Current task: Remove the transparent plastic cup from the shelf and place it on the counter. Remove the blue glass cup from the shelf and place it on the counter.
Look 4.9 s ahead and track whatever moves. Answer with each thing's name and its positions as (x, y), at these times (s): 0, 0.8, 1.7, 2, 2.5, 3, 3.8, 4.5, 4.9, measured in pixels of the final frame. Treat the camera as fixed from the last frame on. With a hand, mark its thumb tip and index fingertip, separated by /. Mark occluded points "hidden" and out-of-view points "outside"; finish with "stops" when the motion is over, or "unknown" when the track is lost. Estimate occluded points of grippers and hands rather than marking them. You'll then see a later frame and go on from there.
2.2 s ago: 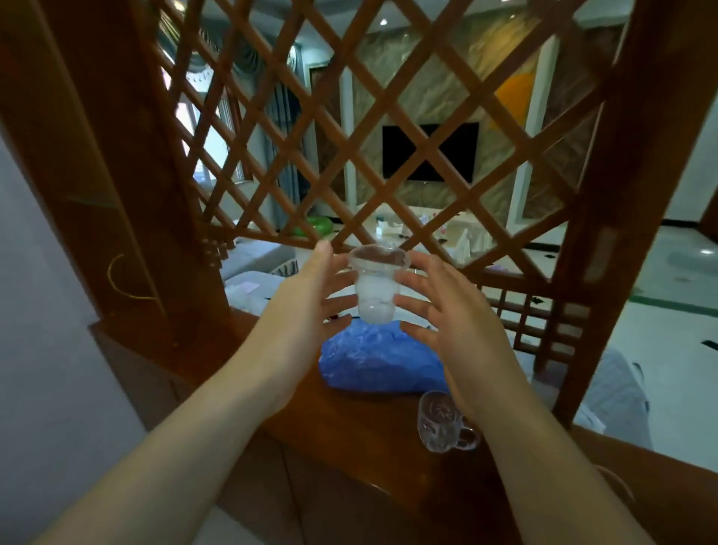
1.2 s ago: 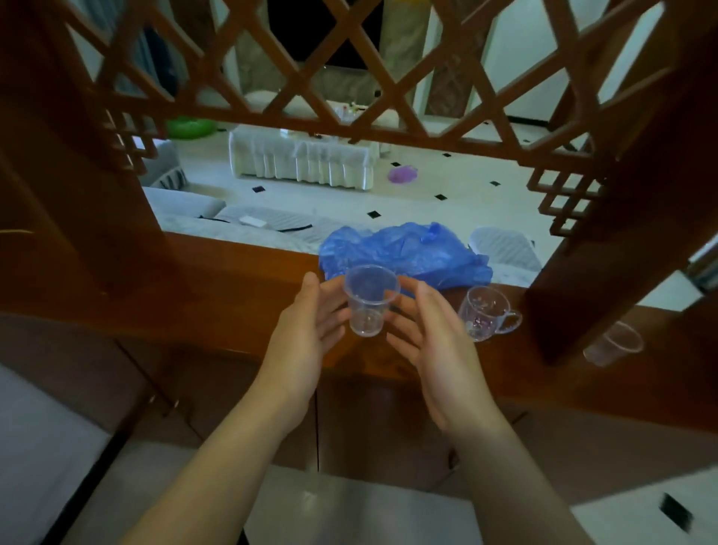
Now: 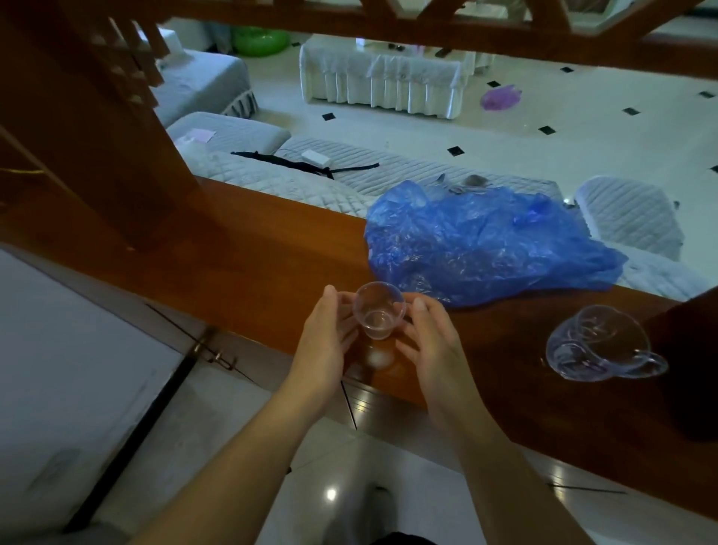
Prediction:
left hand: (331, 288)/(366, 304) (279, 261)/(317, 264) unknown
right hand: (415, 303)/(394, 296) (440, 274)/(422, 270) unknown

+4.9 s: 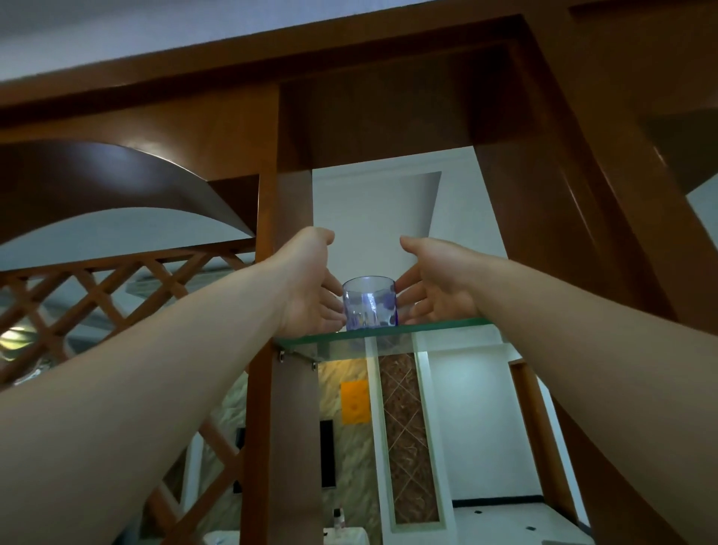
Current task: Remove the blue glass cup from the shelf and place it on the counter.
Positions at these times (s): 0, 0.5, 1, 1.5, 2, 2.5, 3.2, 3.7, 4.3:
blue glass cup: (369, 303) (372, 301) (393, 255) (465, 249) (406, 214) outside hidden hidden hidden
left hand: (335, 243)/(342, 296) (340, 243)/(343, 295) (348, 208)/(365, 241) (441, 224)/(433, 236) (370, 159)/(359, 193) outside unknown
right hand: (401, 245)/(397, 293) (403, 242)/(394, 288) (428, 224)/(414, 233) (491, 224)/(486, 226) (431, 172)/(434, 203) outside unknown

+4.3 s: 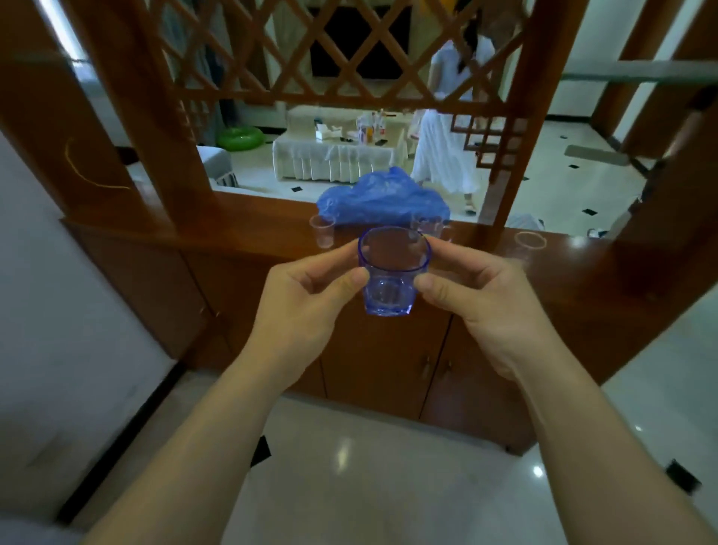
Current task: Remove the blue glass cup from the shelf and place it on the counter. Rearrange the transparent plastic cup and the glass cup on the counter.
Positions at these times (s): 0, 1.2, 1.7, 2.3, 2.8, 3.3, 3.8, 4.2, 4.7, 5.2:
blue glass cup: (392, 270) (212, 232) (197, 209) (203, 200) (218, 191) (224, 190) stops
left hand: (362, 274)/(362, 241) (186, 235)/(188, 216) (168, 203)/(175, 192) (175, 195)/(183, 181) (198, 194)/(208, 177) (197, 174)/(218, 181) (197, 171)/(220, 183) (191, 172)/(210, 187) (227, 185)/(249, 201) (281, 188)/(304, 205)
right hand: (419, 290)/(418, 240) (220, 233)/(223, 208) (197, 211)/(210, 188) (201, 218)/(210, 187) (209, 198)/(225, 180) (234, 176)/(232, 182) (241, 179)/(238, 184) (245, 175)/(247, 184) (280, 200)/(282, 208) (359, 206)/(342, 209)

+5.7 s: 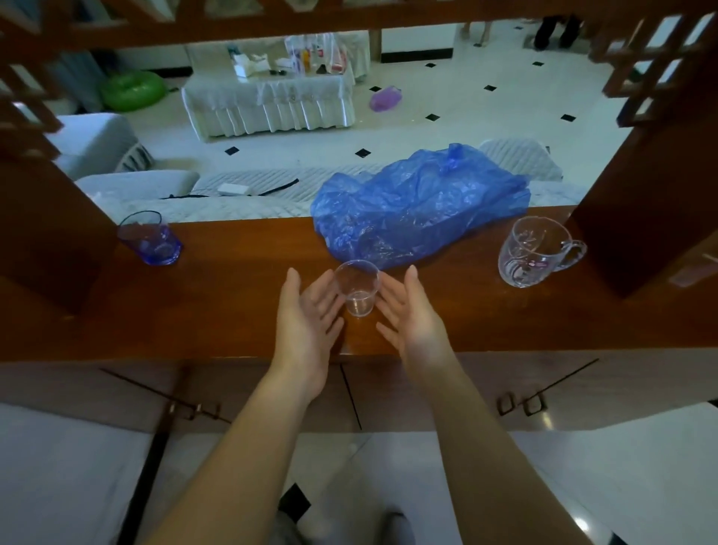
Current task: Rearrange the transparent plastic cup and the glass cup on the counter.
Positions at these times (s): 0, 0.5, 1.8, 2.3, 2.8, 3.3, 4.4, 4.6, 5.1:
transparent plastic cup: (358, 287) (292, 281) (115, 297) stops
left hand: (294, 269)/(336, 270) (213, 269)/(264, 264) (30, 285)/(77, 282) (28, 288)/(90, 288) (5, 283)/(61, 274) (318, 289)/(360, 279) outside outside/(712, 250) outside/(686, 233)
right hand: (410, 270)/(373, 273) (333, 262)/(309, 267) (127, 280)/(117, 285) (130, 281)/(128, 288) (149, 286)/(162, 290) (540, 371)/(505, 337) outside outside outside

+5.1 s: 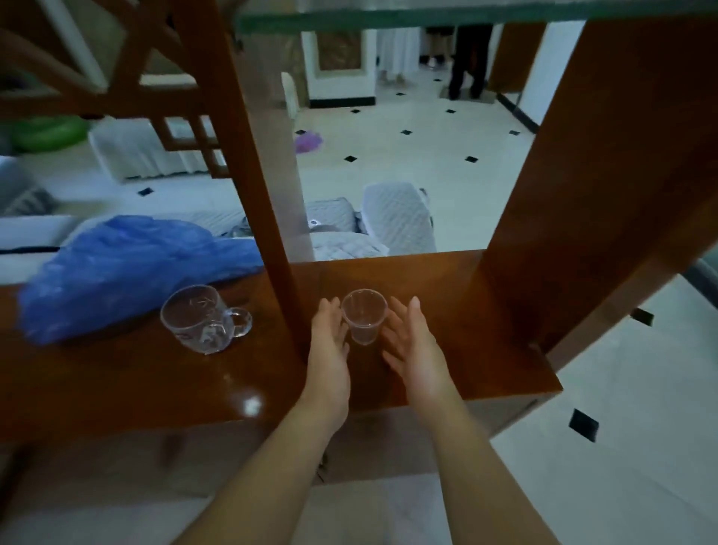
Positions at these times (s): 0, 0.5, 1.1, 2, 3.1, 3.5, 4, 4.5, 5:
transparent plastic cup: (365, 316) (361, 323) (147, 498) outside outside outside outside outside outside
left hand: (324, 299)/(338, 294) (321, 317)/(338, 305) outside/(117, 476) outside outside outside outside outside outside
right hand: (411, 298)/(390, 297) (407, 305)/(379, 300) (174, 503)/(156, 475) outside outside outside outside outside (60, 365)/(55, 371)

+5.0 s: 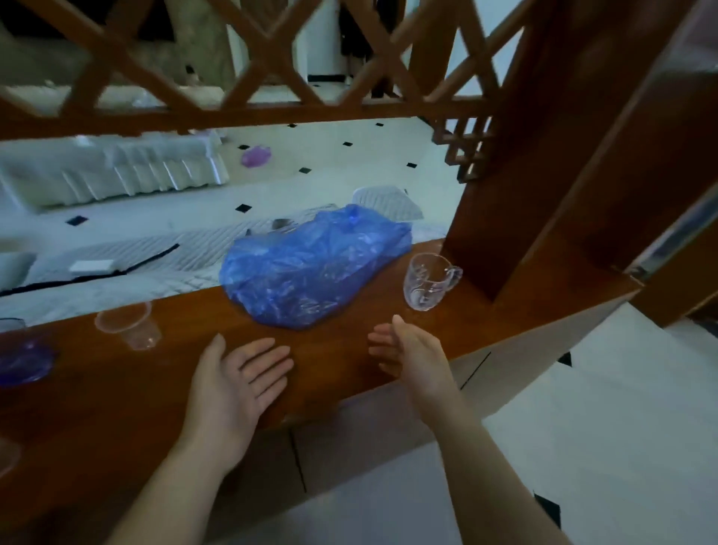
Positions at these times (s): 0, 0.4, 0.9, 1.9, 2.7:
clear glass mug with handle: (427, 282) (427, 282) (425, 285) (273, 399) (135, 402)
left hand: (226, 331)/(276, 339) (286, 348)/(325, 350) (267, 338)/(305, 340) outside outside
right hand: (399, 316)/(376, 328) (472, 287)/(469, 272) (459, 285)/(454, 281) (322, 399)/(316, 408) (178, 399)/(172, 402)

